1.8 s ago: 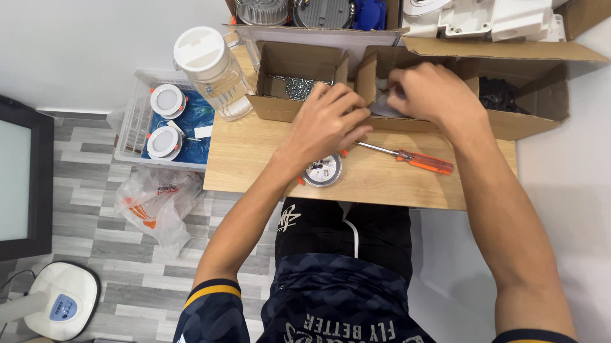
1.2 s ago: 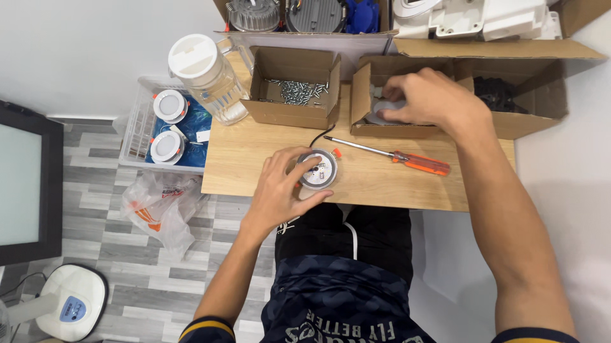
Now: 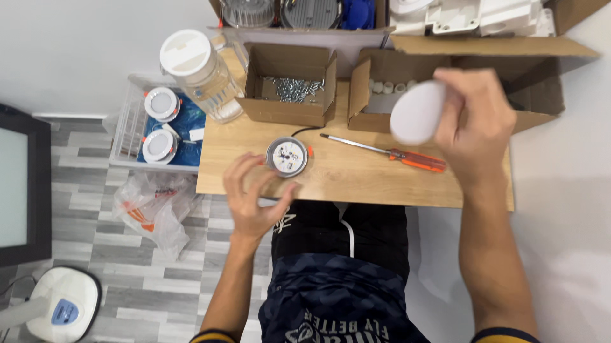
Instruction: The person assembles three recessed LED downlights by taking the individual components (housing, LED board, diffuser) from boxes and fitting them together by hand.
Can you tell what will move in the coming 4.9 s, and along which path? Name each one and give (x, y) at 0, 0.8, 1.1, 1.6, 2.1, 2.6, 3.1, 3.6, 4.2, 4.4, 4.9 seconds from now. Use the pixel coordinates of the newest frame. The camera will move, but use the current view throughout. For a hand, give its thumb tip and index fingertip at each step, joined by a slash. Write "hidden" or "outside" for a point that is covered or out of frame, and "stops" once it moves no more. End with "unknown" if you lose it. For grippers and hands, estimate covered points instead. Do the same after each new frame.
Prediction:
round metal LED housing with orange clips and black wire: (287, 157) (287, 157) (287, 157) (287, 157) (287, 157) (287, 158) (257, 157) stops
small frosted diffuser disc: (418, 112) (358, 180) (361, 182) (362, 183) (362, 181) (362, 181) (362, 179) (362, 178) (383, 193) (374, 189) (342, 176)
white trim ring: (411, 4) (411, 4) (411, 4) outside (459, 88) (356, 185) (318, 172) (315, 171) (328, 173) (340, 177) (341, 177)
left hand: (296, 183)/(276, 174) (367, 202)/(355, 173) (373, 205)/(357, 177) (373, 206)/(358, 180) (354, 200)/(346, 194) (293, 176)/(281, 176) (266, 186)/(254, 183) (320, 200)/(314, 189) (332, 206)/(324, 192) (342, 208)/(331, 200) (340, 207)/(328, 197)
right hand: (460, 84)/(440, 75) (382, 139)/(378, 132) (431, 18)/outside outside (509, 93)/(502, 91) (379, 161)/(380, 147) (340, 171)/(342, 155) (353, 192)/(356, 172) (386, 205)/(387, 205) (382, 200)/(380, 202) (358, 189)/(353, 183)

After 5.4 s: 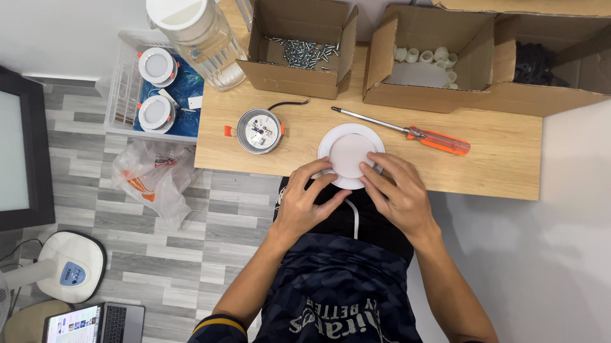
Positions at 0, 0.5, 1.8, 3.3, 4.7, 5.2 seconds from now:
round metal LED housing with orange clips and black wire: (259, 131) (259, 131) (259, 131) (281, 187) (354, 152) (353, 154)
left hand: (346, 188)/(337, 176) (347, 190)/(335, 179) (347, 186)/(344, 170) (285, 214)/(278, 210) (342, 175)/(339, 135) (343, 178)/(340, 137)
right hand: (363, 176)/(360, 166) (358, 178)/(356, 167) (357, 182)/(364, 166) (359, 217)/(376, 196) (368, 154)/(374, 135) (367, 157)/(372, 137)

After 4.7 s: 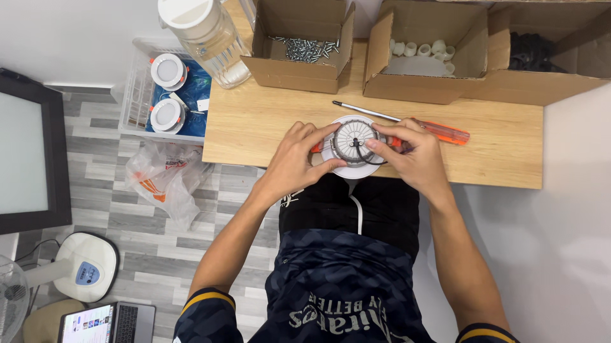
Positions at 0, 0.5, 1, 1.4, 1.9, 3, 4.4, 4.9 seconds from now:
round metal LED housing with orange clips and black wire: (355, 142) (354, 144) (355, 145) (355, 146) (355, 145) (361, 151) (358, 204) (359, 204)
white trim ring: (354, 148) (353, 147) (354, 146) (354, 147) (355, 147) (359, 152) (376, 205) (377, 205)
left hand: (344, 164)/(340, 125) (344, 167)/(341, 127) (343, 169)/(341, 128) (345, 171)/(342, 130) (345, 172)/(342, 130) (344, 174)/(367, 133) (363, 237)/(367, 177) (363, 231)/(370, 176)
right hand: (369, 143)/(374, 125) (368, 146)/(373, 127) (369, 148)/(374, 130) (369, 150)/(373, 131) (369, 149)/(372, 133) (366, 152)/(374, 134) (361, 251)/(376, 163) (366, 249)/(371, 162)

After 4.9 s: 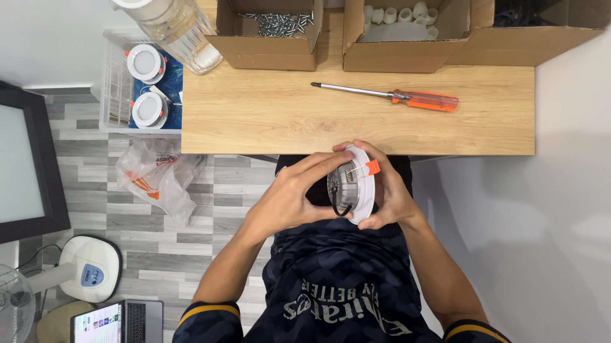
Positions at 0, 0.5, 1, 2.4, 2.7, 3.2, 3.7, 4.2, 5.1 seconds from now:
round metal LED housing with orange clips and black wire: (345, 185) (345, 187) (349, 189) (350, 192) (347, 195) (360, 192) (353, 189) (316, 171) (293, 156)
small frosted diffuser disc: hidden hidden hidden hidden hidden hidden hidden (327, 171) (296, 153)
white trim ring: (363, 185) (362, 185) (365, 188) (367, 190) (363, 193) (378, 188) (370, 184) (325, 171) (296, 153)
left hand: (350, 212)/(353, 155) (353, 214)/(351, 160) (353, 211)/(356, 168) (359, 220)/(355, 168) (355, 218)/(354, 175) (374, 220)/(362, 166) (364, 215)/(359, 164) (296, 181)/(311, 145) (269, 175)/(280, 147)
right hand: (356, 230)/(356, 140) (363, 226)/(358, 140) (361, 230)/(356, 142) (370, 228)/(358, 144) (367, 232)/(357, 147) (393, 218)/(380, 145) (390, 201)/(372, 140) (387, 211)/(360, 138) (342, 179)/(349, 133)

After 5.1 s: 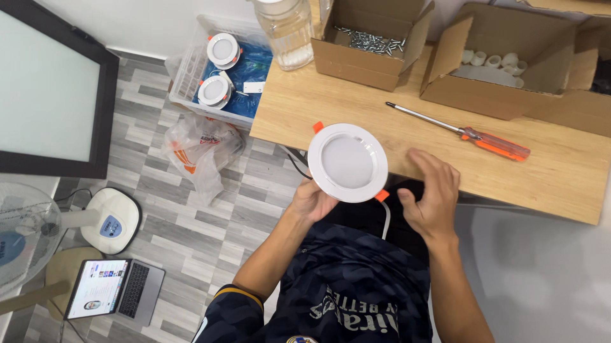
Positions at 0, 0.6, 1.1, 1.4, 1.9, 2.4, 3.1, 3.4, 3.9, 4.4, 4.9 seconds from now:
round metal LED housing with orange clips and black wire: (344, 164) (251, 137) (193, 101) (219, 87) (216, 92) (210, 86) (222, 90) stops
small frosted diffuser disc: (347, 162) (252, 135) (192, 99) (218, 84) (214, 86) (209, 82) (221, 88) stops
white trim ring: (347, 162) (252, 135) (192, 99) (218, 84) (214, 86) (209, 82) (221, 88) stops
left hand: (324, 174)/(340, 151) (218, 148)/(239, 125) (162, 104)/(174, 81) (195, 85)/(202, 70) (191, 88)/(210, 86) (188, 73)/(201, 76) outside outside outside outside outside
right hand: (399, 194)/(413, 153) (386, 184)/(398, 165) (393, 175)/(402, 165) (397, 179)/(407, 171) (399, 186)/(411, 177) (392, 178)/(398, 171) (401, 177)/(402, 167) stops

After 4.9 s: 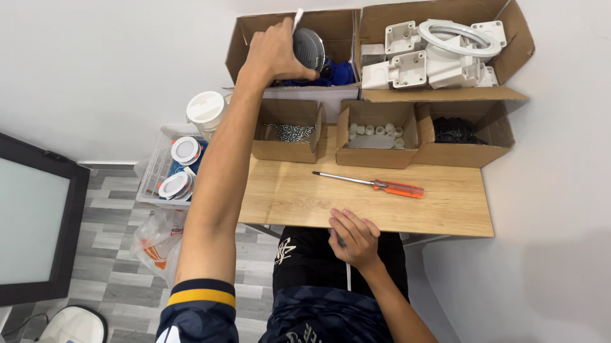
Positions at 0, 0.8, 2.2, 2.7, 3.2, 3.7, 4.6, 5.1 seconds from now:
dark grey ribbed LED housing with white wire: (304, 50) (286, 165) (328, 203) (328, 203) (322, 203) (285, 199) (293, 200) (293, 200)
large frosted diffuser disc: (371, 142) (371, 142) (371, 142) (368, 140) (367, 143) (391, 123) (395, 193) (393, 190)
left hand: (314, 76)/(289, 37) (303, 195)/(270, 150) (316, 224)/(316, 185) (318, 226)/(317, 193) (313, 225)/(305, 213) (276, 220)/(269, 206) (422, 69)/(426, 39) (454, 35)/(446, 39)
right hand: (335, 227)/(331, 219) (330, 231)/(328, 219) (351, 180)/(351, 165) (354, 134)/(359, 144) (350, 143)/(346, 145) (390, 151)/(391, 129) (404, 188)/(408, 189) (403, 186)/(405, 188)

